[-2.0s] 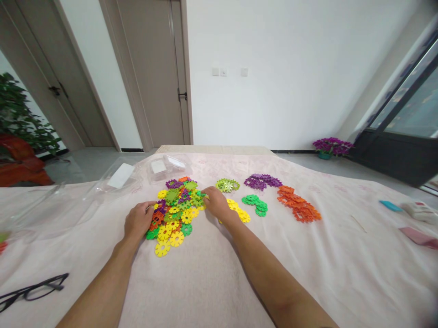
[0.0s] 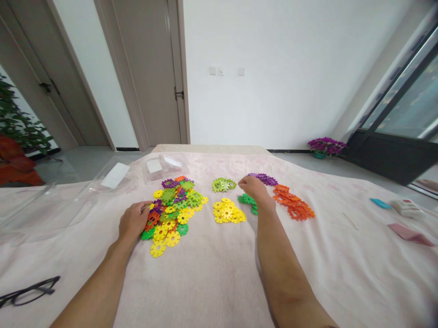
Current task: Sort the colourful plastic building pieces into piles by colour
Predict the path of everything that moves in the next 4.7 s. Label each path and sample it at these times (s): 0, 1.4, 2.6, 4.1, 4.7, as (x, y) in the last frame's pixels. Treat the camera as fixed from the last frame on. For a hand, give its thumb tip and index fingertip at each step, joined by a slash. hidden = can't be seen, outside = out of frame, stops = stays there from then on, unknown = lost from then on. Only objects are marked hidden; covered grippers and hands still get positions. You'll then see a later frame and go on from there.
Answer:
lime green gear piece: (194, 200) (194, 200) (192, 202) (214, 186) hidden

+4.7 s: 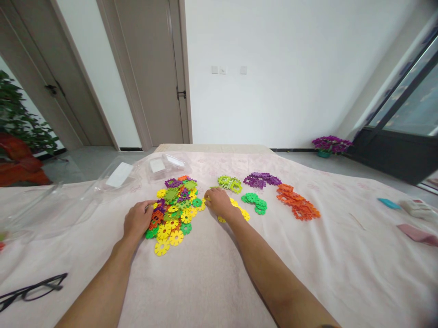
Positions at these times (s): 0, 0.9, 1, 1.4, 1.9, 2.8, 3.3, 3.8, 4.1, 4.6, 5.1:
yellow flower disc: (207, 199) (211, 194) (215, 190) hidden hidden hidden hidden hidden hidden hidden hidden
green flower disc: (197, 202) (197, 202) (197, 202) (197, 202) (197, 203) (238, 190) hidden hidden hidden hidden hidden
right hand: (207, 202)/(206, 199) (212, 197)/(209, 194) (217, 193)/(212, 190) (221, 192)/(221, 195) (201, 200)/(203, 199) (243, 185)/(240, 187) (233, 187)/(230, 188) (200, 209)/(202, 203) (206, 200)/(204, 200) (227, 190)/(224, 193) (186, 214)/(184, 208)

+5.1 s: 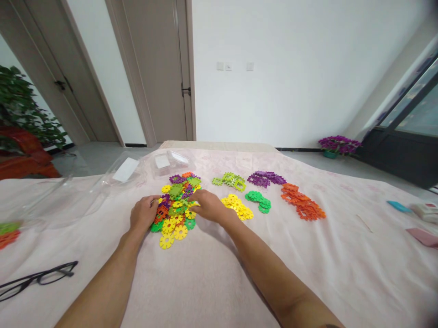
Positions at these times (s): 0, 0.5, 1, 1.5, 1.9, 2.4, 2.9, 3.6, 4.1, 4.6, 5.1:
lime green frame piece: (191, 204) (183, 208) (209, 186) hidden hidden hidden hidden hidden hidden hidden hidden
yellow flower disc: hidden hidden (192, 213) (192, 213) (192, 210) (208, 202) hidden hidden hidden hidden hidden
green flower disc: hidden hidden (190, 222) (190, 222) (190, 222) (190, 222) (190, 222) (190, 219) (220, 195) (258, 197) hidden
right hand: (190, 210)/(188, 204) (182, 210)/(182, 213) (217, 183)/(216, 190) (209, 197)/(207, 196) (191, 219)/(194, 208) (208, 198)/(205, 198) (216, 202)/(212, 202) (191, 224)/(192, 214) (224, 192)/(222, 195) (257, 186)/(256, 187) (200, 206)/(204, 203)

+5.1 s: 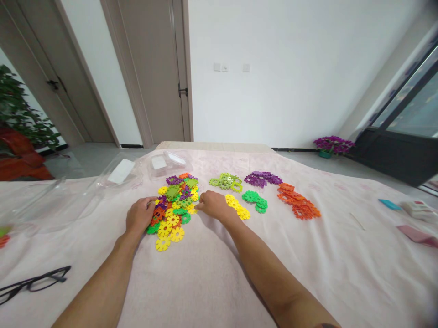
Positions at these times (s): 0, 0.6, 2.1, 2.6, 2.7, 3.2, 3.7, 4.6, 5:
green flower disc: (180, 211) (180, 211) (180, 211) (181, 211) (181, 210) (224, 184) (248, 195) hidden hidden
orange square gear piece: hidden hidden hidden hidden hidden (165, 216) (165, 216) (172, 219) (175, 206)
left hand: (153, 201)/(157, 199) (154, 201)/(157, 199) (154, 201)/(158, 199) (154, 201)/(157, 199) (154, 202)/(158, 199) (154, 201)/(158, 199) (166, 200)/(163, 193) (157, 200)/(159, 198) (158, 200)/(159, 198)
right hand: (197, 207)/(201, 204) (197, 205)/(197, 201) (184, 211)/(185, 213) (183, 212)/(184, 213) (184, 209)/(184, 210) (230, 185)/(228, 187) unknown

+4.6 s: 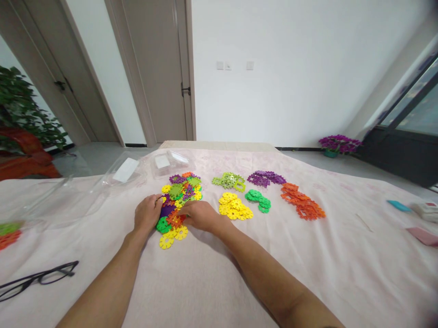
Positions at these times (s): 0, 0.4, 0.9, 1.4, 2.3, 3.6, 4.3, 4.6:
orange square gear piece: (175, 218) (179, 205) (242, 170) (284, 191) (284, 191) hidden hidden hidden
green flower disc: (188, 217) (188, 217) (188, 217) (188, 217) (189, 215) (253, 194) hidden hidden
right hand: (182, 223)/(179, 219) (186, 206)/(186, 207) (248, 172)/(245, 171) (297, 177)/(302, 172) (188, 222)/(188, 213) (252, 182)/(248, 181) (179, 225)/(184, 215) (185, 215)/(186, 210)

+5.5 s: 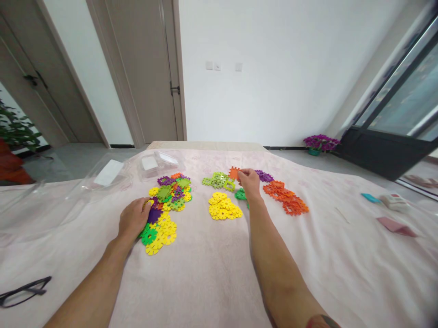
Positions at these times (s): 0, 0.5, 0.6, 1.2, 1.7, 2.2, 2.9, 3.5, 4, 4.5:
orange gear piece: (235, 173) (268, 188) hidden hidden hidden hidden hidden hidden hidden hidden
bunch of yellow flower discs: (169, 234) (169, 234) (169, 234) (169, 234) (168, 233) (168, 234) (215, 199) stops
yellow flower disc: hidden hidden hidden (150, 202) (150, 202) (150, 202) (150, 201) (159, 204) (163, 207) (163, 207)
left hand: (149, 202)/(151, 200) (149, 202)/(150, 199) (149, 202)/(150, 200) (149, 202)/(151, 199) (149, 202)/(151, 199) (149, 202)/(150, 199) (149, 202)/(151, 199) (163, 204)/(159, 196) (158, 201)/(160, 195) (154, 199)/(158, 196)
right hand: (239, 173)/(239, 172) (284, 181)/(294, 175) (276, 174)/(282, 168) (168, 233)/(173, 222) (167, 238)/(170, 222) (165, 249)/(168, 228) (220, 205)/(217, 197) (181, 210)/(175, 197) (178, 209)/(175, 196) (184, 198)/(181, 198)

